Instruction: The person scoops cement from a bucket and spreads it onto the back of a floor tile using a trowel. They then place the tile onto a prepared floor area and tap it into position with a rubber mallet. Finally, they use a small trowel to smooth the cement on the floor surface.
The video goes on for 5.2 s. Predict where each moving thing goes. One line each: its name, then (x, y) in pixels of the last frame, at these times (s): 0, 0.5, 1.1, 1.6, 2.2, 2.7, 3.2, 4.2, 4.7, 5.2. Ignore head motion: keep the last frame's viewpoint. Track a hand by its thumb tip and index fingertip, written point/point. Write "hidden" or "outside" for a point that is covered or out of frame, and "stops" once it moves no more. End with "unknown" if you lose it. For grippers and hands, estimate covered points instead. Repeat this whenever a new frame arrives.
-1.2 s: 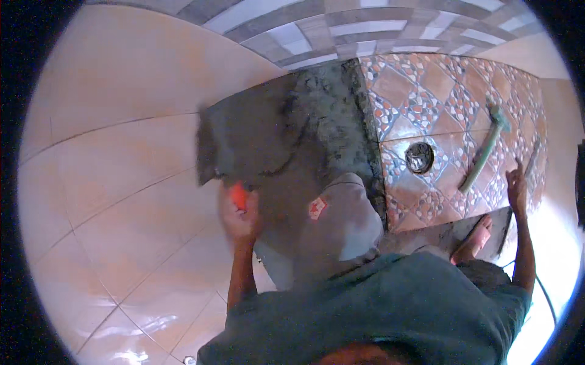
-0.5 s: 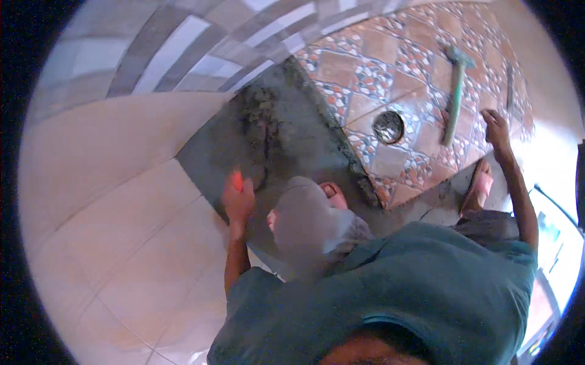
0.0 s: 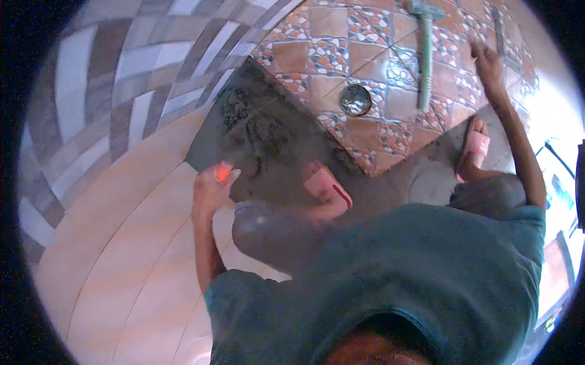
small trowel with orange handle: (229, 159) (258, 260) (264, 305) (288, 321) (292, 338) (277, 315) (255, 260) (248, 81) (249, 77) (245, 80)
left hand: (239, 173)/(228, 168) (276, 287)/(264, 276) (279, 325)/(262, 309) (303, 339)/(284, 329) (300, 354)/(286, 346) (278, 333)/(270, 322) (264, 278)/(255, 272) (252, 111)/(240, 99) (247, 109)/(240, 99) (237, 104)/(236, 96)
right hand: (471, 39)/(474, 51) (497, 221)/(506, 199) (371, 347)/(376, 333) (402, 350)/(412, 328) (433, 344)/(444, 323) (394, 357)/(411, 337) (354, 330)/(395, 320) (378, 321)/(398, 313) (379, 318)/(401, 308) (379, 322)/(394, 313)

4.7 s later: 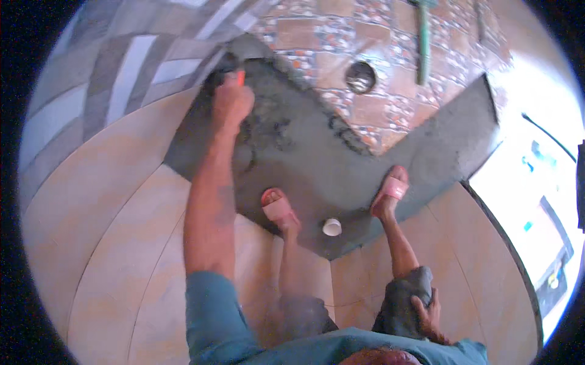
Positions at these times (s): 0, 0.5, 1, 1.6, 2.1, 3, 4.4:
small trowel with orange handle: (244, 55) (239, 58) (240, 57) (260, 84) (231, 63) (294, 85) (324, 139)
left hand: (242, 89)/(231, 80) (230, 83)/(226, 77) (239, 83)/(226, 80) (256, 113)/(245, 112) (231, 87)/(220, 83) (288, 113)/(278, 106) (324, 174)/(307, 161)

